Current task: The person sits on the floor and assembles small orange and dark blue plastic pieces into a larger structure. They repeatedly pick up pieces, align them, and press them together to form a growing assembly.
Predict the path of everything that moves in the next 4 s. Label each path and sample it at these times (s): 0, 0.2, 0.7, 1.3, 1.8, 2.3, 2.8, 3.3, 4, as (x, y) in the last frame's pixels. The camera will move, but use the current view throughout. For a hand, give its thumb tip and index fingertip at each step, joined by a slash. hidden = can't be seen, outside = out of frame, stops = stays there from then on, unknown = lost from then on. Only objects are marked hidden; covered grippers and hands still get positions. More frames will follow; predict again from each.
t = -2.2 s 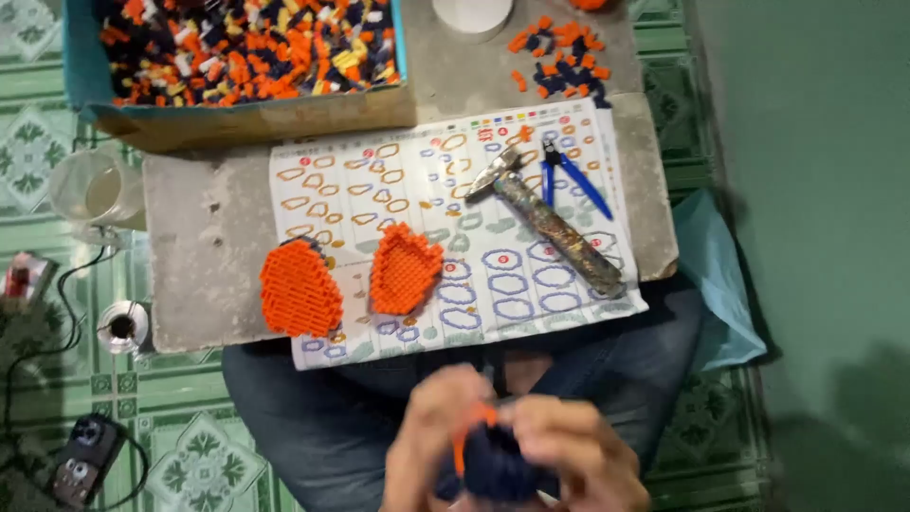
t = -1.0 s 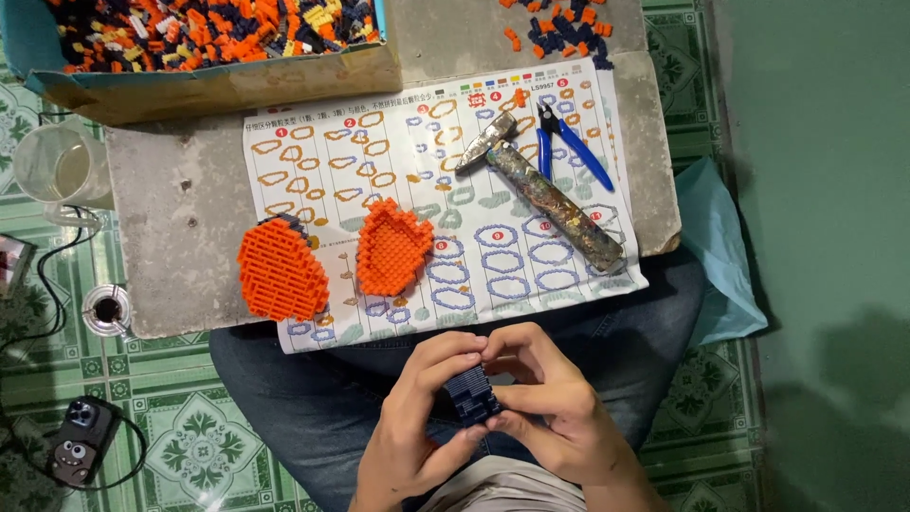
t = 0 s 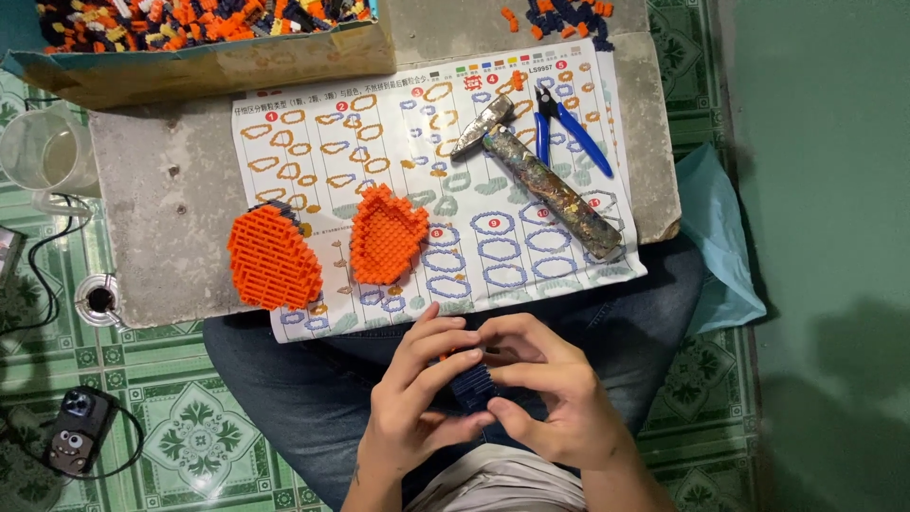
orange and dark blue brick assembly: (468, 381) (463, 375) (461, 373) (456, 373) (437, 372) (370, 367) (398, 362) (421, 369) (432, 421)
left hand: (499, 413)/(482, 356) (498, 404)/(479, 353) (498, 403)/(478, 356) (491, 405)/(471, 364) (436, 417)/(430, 364) (340, 409)/(344, 347) (335, 374)/(383, 316) (380, 372)/(424, 303) (444, 421)/(463, 362)
right hand: (493, 410)/(481, 386) (494, 403)/(483, 375) (490, 398)/(482, 368) (496, 395)/(491, 370) (473, 398)/(469, 383) (500, 385)/(485, 386) (444, 370)/(437, 351) (469, 401)/(471, 396) (476, 407)/(474, 392)

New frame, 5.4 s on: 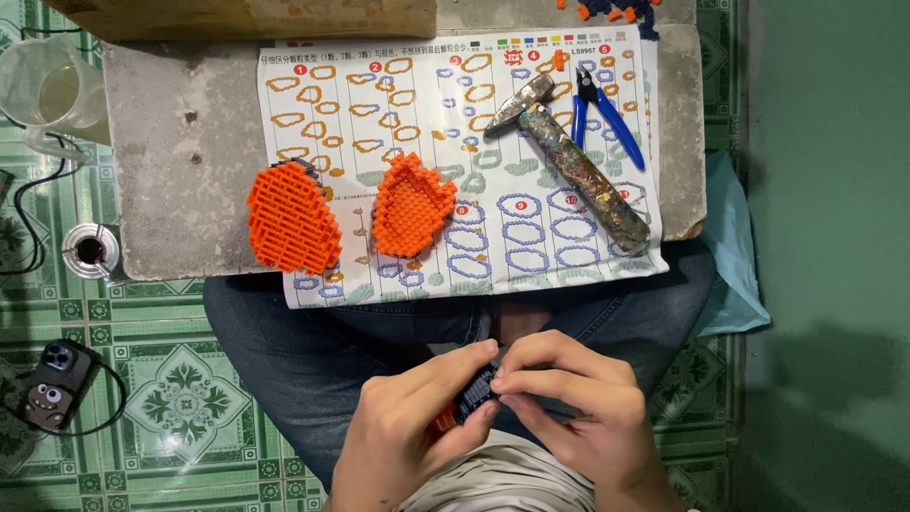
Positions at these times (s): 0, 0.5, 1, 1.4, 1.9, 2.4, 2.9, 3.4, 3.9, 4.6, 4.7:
orange and dark blue brick assembly: (466, 398) (461, 389) (476, 369) (484, 360) (485, 355) (483, 355) (486, 362) (498, 354) (493, 348) (478, 319) (483, 316)
left hand: (487, 416)/(484, 353) (484, 409)/(490, 351) (471, 382)/(487, 347) (471, 383)/(478, 352) (471, 383)/(467, 363) (470, 380)/(467, 362) (478, 391)/(464, 376) (480, 390)/(472, 375) (481, 386)/(467, 375) (431, 325)/(426, 310) (431, 321)/(424, 307)
right hand: (505, 406)/(499, 387) (500, 404)/(499, 376) (488, 383)/(497, 353) (481, 378)/(495, 348) (479, 377)/(487, 365) (481, 375)/(487, 366) (488, 394)/(491, 385) (499, 398)/(495, 390) (491, 377)/(495, 370) (506, 324)/(519, 298) (516, 314)/(529, 290)

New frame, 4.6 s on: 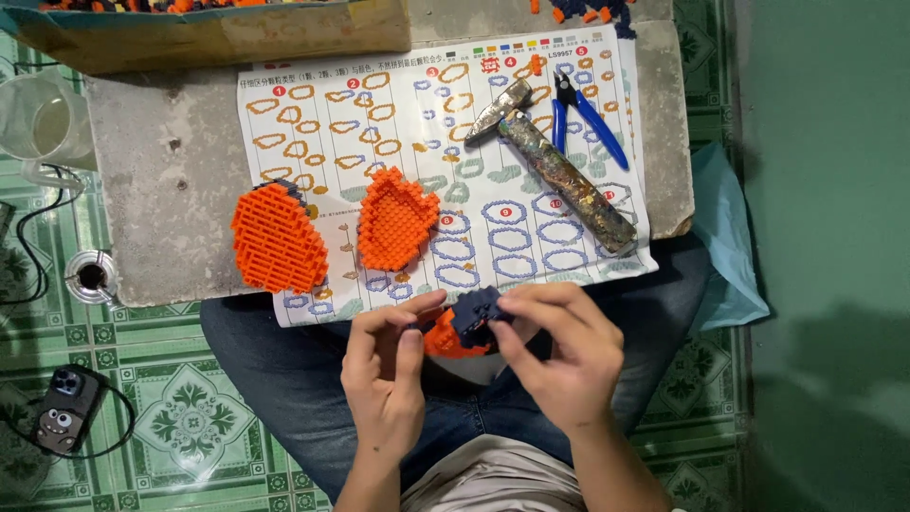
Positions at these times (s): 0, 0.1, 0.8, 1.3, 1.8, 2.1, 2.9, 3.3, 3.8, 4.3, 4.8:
orange and dark blue brick assembly: (465, 326) (470, 323) (478, 331) (487, 338) (490, 338) (481, 321) (467, 295) (466, 297) (477, 303) (464, 347) (480, 375)
left hand: (419, 334)/(413, 320) (419, 330)/(411, 316) (495, 373)/(472, 301) (489, 367)/(487, 309) (491, 369)/(493, 309) (487, 354)/(478, 296) (461, 327)/(451, 309) (467, 336)/(457, 297) (480, 352)/(467, 287) (464, 364)/(462, 284) (491, 392)/(490, 289)
right hand: (493, 329)/(504, 303) (503, 319)/(514, 295) (499, 324)/(504, 285) (484, 346)/(492, 284) (488, 349)/(494, 289) (480, 337)/(500, 258) (468, 327)/(461, 302) (469, 328)/(469, 303) (476, 325)/(490, 302) (505, 339)/(507, 315) (489, 362)/(486, 342)

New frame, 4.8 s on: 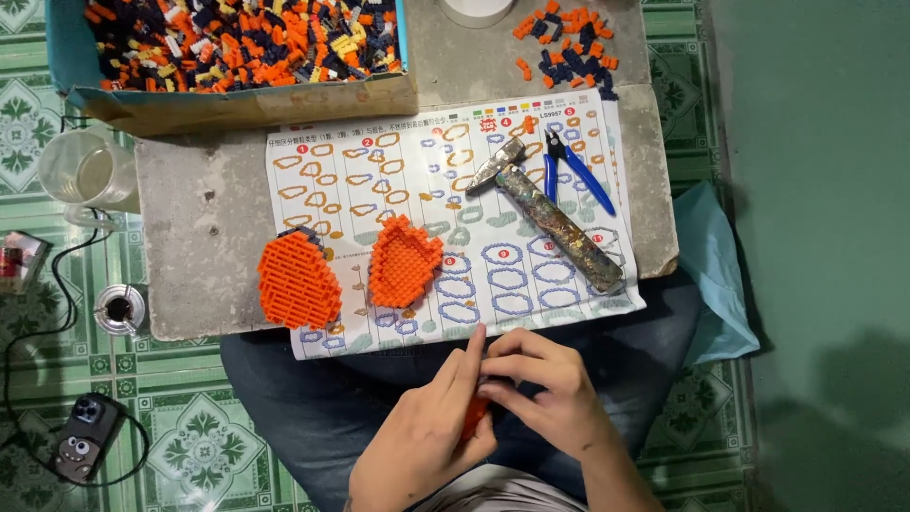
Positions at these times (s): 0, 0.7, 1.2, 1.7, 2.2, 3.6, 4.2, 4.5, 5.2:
orange and dark blue brick assembly: (473, 405) (462, 373) (457, 377) (439, 402) (437, 407) (442, 402) (471, 406) (491, 422) (493, 418)
left hand: (484, 422)/(481, 325) (450, 386)/(442, 318) (472, 397)/(446, 370) (471, 411)/(456, 378) (469, 417)/(452, 381) (472, 425)/(445, 398) (475, 441)/(461, 411) (475, 458)/(467, 437) (480, 450)/(466, 443)
right hand: (482, 394)/(479, 374) (535, 354)/(531, 339) (501, 384)/(510, 374) (492, 407)/(493, 390) (492, 408)/(490, 389) (473, 419)/(485, 397) (478, 438)/(482, 409) (480, 456)/(493, 435) (483, 477)/(487, 454)

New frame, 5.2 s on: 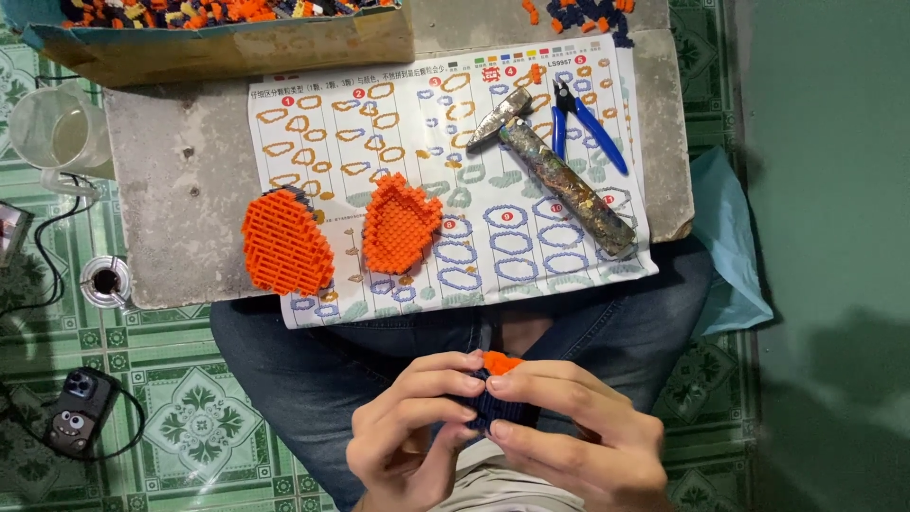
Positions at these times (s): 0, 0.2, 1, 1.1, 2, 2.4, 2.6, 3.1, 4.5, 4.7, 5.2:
orange and dark blue brick assembly: (498, 394) (499, 392) (497, 376) (495, 376) (485, 382) (474, 367) (466, 355) (475, 351) (450, 368) (446, 365) (439, 355)
left hand: (484, 427)/(469, 420) (484, 424)/(463, 408) (497, 421)/(487, 374) (498, 422)/(486, 383) (492, 408)/(476, 366) (491, 400)/(452, 340) (485, 394)/(457, 332) (493, 389)/(471, 313) (457, 372)/(473, 329) (448, 364)/(465, 324) (435, 349)/(457, 310)
right hand: (487, 455)/(492, 433) (491, 454)/(498, 429) (503, 431)/(510, 404) (504, 433)/(512, 410) (497, 404)/(498, 379) (493, 398)/(493, 348) (493, 372)/(491, 329) (498, 371)/(503, 307) (475, 378)/(479, 364) (472, 369)/(471, 356) (463, 355)/(449, 333)

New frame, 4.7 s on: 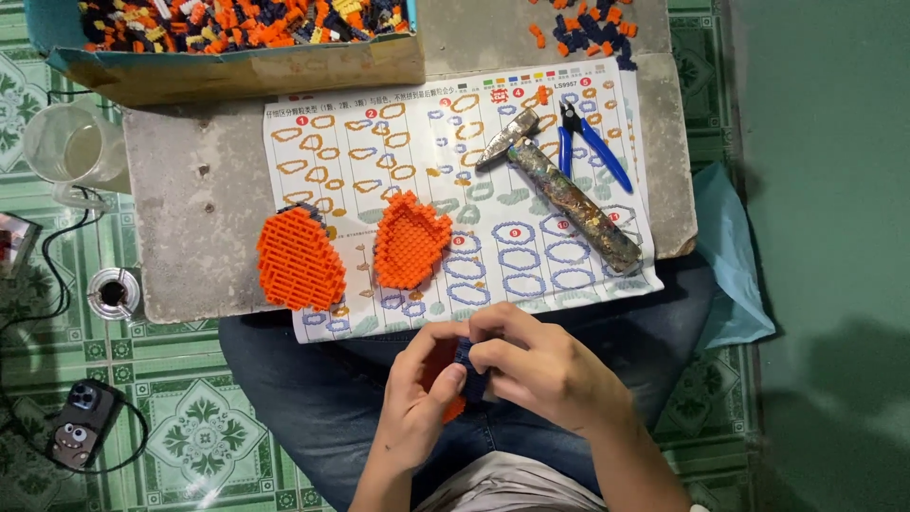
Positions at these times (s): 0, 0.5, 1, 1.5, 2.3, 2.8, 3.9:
orange and dark blue brick assembly: (458, 375) (450, 366) (440, 366) (449, 366) (441, 383) (443, 385) (402, 354)
left hand: (459, 375)/(475, 335) (445, 360)/(466, 321) (429, 346)/(461, 323) (450, 378)/(455, 328) (457, 404)/(449, 353) (465, 422)/(451, 362) (364, 385)/(383, 319)
right hand: (483, 379)/(484, 366) (475, 365)/(461, 344) (469, 350)/(452, 331) (473, 364)/(448, 325) (465, 373)/(461, 351) (468, 388)/(457, 354) (489, 355)/(491, 329)

